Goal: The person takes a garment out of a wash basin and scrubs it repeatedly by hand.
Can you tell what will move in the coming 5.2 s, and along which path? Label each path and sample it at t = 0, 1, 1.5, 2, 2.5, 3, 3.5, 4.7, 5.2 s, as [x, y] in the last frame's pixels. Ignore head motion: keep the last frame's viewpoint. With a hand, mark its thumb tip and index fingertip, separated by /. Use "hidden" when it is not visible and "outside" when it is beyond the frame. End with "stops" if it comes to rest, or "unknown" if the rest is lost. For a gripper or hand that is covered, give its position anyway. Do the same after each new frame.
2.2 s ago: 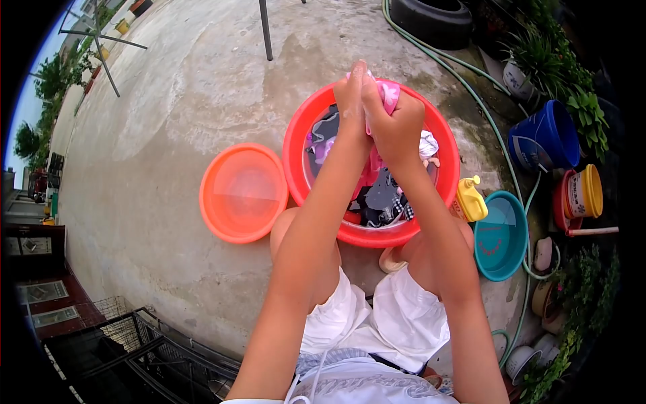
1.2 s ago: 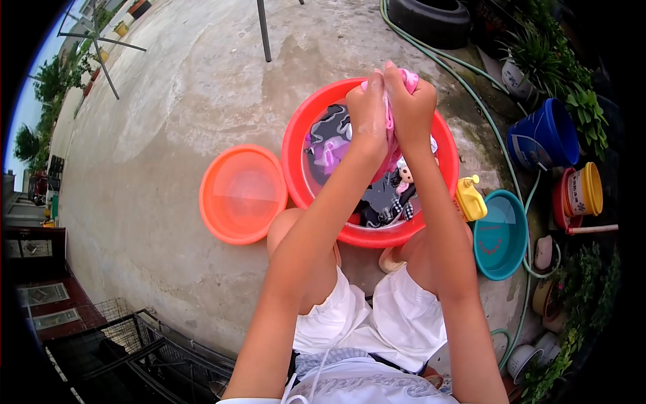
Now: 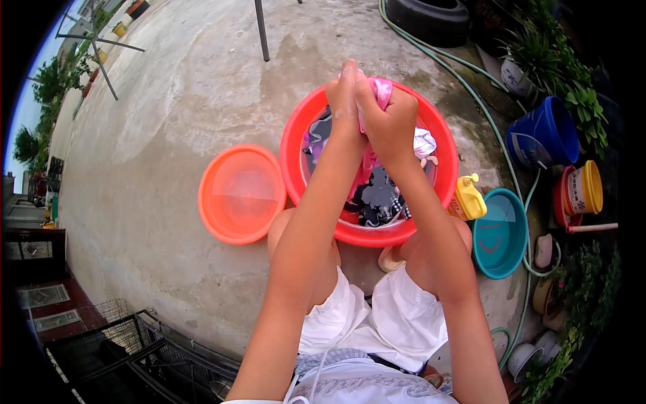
pink garment: [373, 111] [390, 118] [375, 110] [386, 117] [394, 117] [375, 111] [386, 119] [399, 119] [373, 112]
left hand: [353, 65]/[363, 80] [376, 73]/[389, 87] [357, 63]/[363, 84] [373, 71]/[382, 90] [378, 75]/[386, 96] [356, 64]/[363, 83] [374, 71]/[387, 83] [384, 75]/[395, 96] [356, 65]/[365, 82]
right hand: [359, 81]/[369, 110] [386, 61]/[390, 88] [360, 85]/[370, 112] [390, 65]/[391, 95] [395, 61]/[398, 91] [359, 83]/[372, 110] [389, 65]/[392, 95] [401, 63]/[402, 93] [360, 83]/[372, 112]

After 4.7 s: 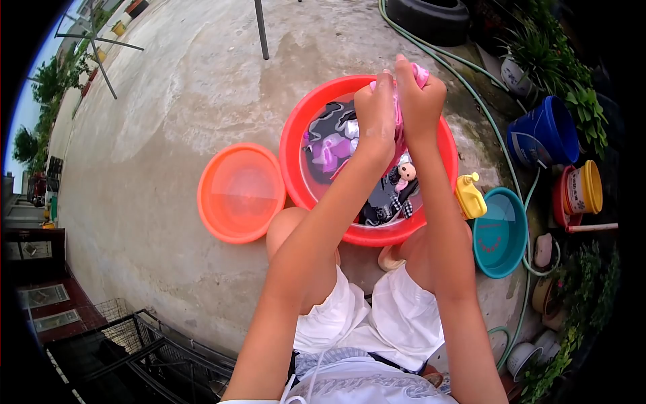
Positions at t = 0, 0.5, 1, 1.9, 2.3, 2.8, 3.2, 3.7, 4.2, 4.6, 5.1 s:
pink garment: [399, 117] [373, 110] [384, 117] [369, 108] [392, 115] [377, 117] [378, 119] [395, 118] [378, 114] [392, 115] [392, 117]
left hand: [384, 72]/[395, 94] [355, 63]/[364, 80] [369, 64]/[380, 76] [348, 58]/[354, 81] [379, 75]/[390, 86] [362, 65]/[373, 82] [363, 66]/[372, 83] [381, 73]/[388, 92] [361, 66]/[371, 81] [380, 72]/[388, 87] [376, 73]/[386, 92]
right hand: [401, 61]/[402, 91] [360, 81]/[372, 110] [384, 63]/[387, 92] [349, 88]/[367, 113] [395, 58]/[395, 87] [372, 68]/[380, 99] [380, 64]/[384, 94] [394, 60]/[396, 88] [369, 76]/[376, 104] [395, 57]/[396, 86] [392, 60]/[396, 90]

